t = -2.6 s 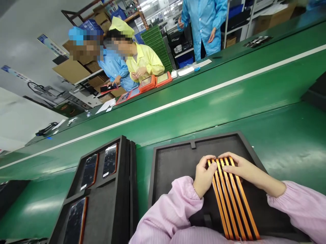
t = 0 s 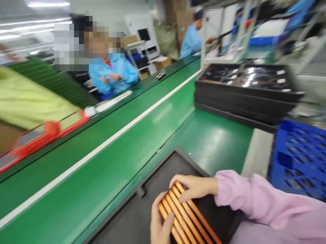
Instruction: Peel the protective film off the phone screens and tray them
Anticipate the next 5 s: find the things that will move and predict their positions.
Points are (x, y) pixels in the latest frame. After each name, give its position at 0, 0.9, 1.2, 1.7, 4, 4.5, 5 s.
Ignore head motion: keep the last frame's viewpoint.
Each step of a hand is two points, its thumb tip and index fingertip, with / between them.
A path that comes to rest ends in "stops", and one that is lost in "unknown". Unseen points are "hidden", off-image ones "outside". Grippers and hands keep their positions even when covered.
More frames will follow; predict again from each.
orange-edged phone: (199, 214) (196, 223) (198, 221) (198, 222) hidden hidden outside
orange-edged phone: (194, 217) (196, 225) (198, 224) (199, 225) hidden hidden hidden
orange-edged phone: (188, 219) (193, 231) (195, 230) (196, 231) hidden hidden hidden
orange-edged phone: (183, 221) (190, 236) (192, 236) (193, 237) hidden hidden hidden
orange-edged phone: (178, 224) (186, 242) (189, 242) (189, 243) hidden hidden hidden
orange-edged phone: (172, 226) outside outside outside hidden hidden hidden
left hand: (169, 206)/(165, 194) (178, 222)/(166, 197) (175, 208)/(166, 199) (179, 214)/(165, 196) unknown

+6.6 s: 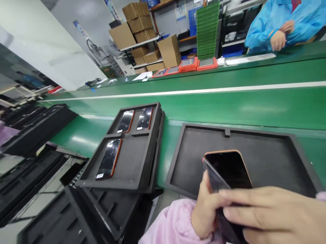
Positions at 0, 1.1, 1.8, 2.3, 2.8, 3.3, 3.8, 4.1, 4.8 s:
orange-edged phone: (230, 193) (266, 158) (249, 139) (256, 137) stops
orange-edged phone: hidden (254, 180) (246, 170) (298, 208) outside (257, 176) (271, 146) (261, 165) (260, 151)
orange-edged phone: hidden hidden hidden hidden hidden hidden (218, 159) (236, 155) (221, 156)
left hand: (234, 196)/(225, 167) (235, 156)/(244, 159) (233, 150)/(236, 154) (289, 200)/(269, 174) (289, 212)/(269, 191) (244, 154)/(236, 152) (212, 141)/(214, 149) (232, 144)/(226, 142) (216, 145)/(213, 148)
right hand: (251, 221)/(236, 224) (271, 133)/(253, 133) (256, 143)/(248, 138) (285, 166)/(269, 170) outside (262, 144)/(262, 149) (271, 134)/(261, 134) (260, 170)/(244, 155) (271, 141)/(259, 142)

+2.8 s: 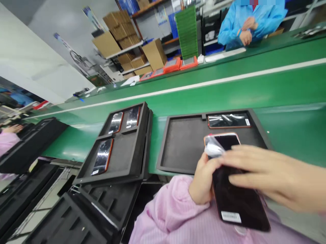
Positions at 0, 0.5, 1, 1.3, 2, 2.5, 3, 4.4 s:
orange-edged phone: (237, 183) (215, 143) (231, 121) (232, 141) (227, 128) (228, 135) (228, 126) (228, 126)
orange-edged phone: hidden hidden (192, 139) (203, 132) (196, 137) (192, 136) (205, 131) (202, 136)
left hand: (227, 158)/(222, 151) (206, 129)/(205, 131) (188, 126)/(190, 133) (200, 124)/(198, 124) (192, 129)/(190, 133) (188, 131)/(189, 132) (209, 134)/(206, 128) (199, 128)/(199, 128)
right hand: (248, 180)/(232, 186) (218, 119)/(222, 124) (230, 112)/(226, 115) (231, 145)/(219, 135) (233, 119)/(227, 122) (235, 125)/(219, 126) (205, 110)/(203, 113) (204, 131)/(201, 132)

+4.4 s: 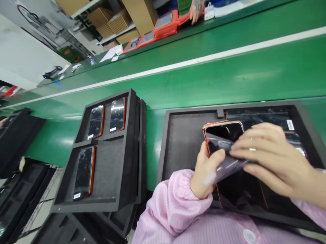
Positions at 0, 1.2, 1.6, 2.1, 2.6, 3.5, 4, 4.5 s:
orange-edged phone: (234, 166) (241, 166) (291, 196) (310, 201) (288, 194) (294, 192) (298, 191) (298, 191)
orange-edged phone: hidden hidden (195, 163) (237, 179) (224, 175) (273, 201) (253, 190) (237, 180)
right hand: (242, 162)/(232, 159) (241, 149)/(229, 140) (285, 174)/(269, 169) (287, 175)/(281, 183) (264, 191)/(263, 194) (267, 147)/(250, 139) unknown

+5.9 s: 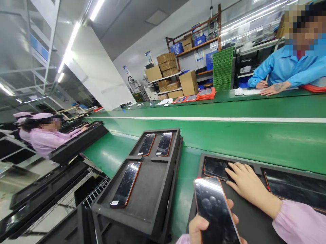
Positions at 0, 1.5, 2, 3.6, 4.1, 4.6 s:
orange-edged phone: (216, 217) outside outside (229, 195) stops
left hand: (207, 223)/(228, 202) outside/(295, 236) outside unknown
right hand: (228, 179)/(222, 172) outside outside (299, 227)/(289, 230) unknown

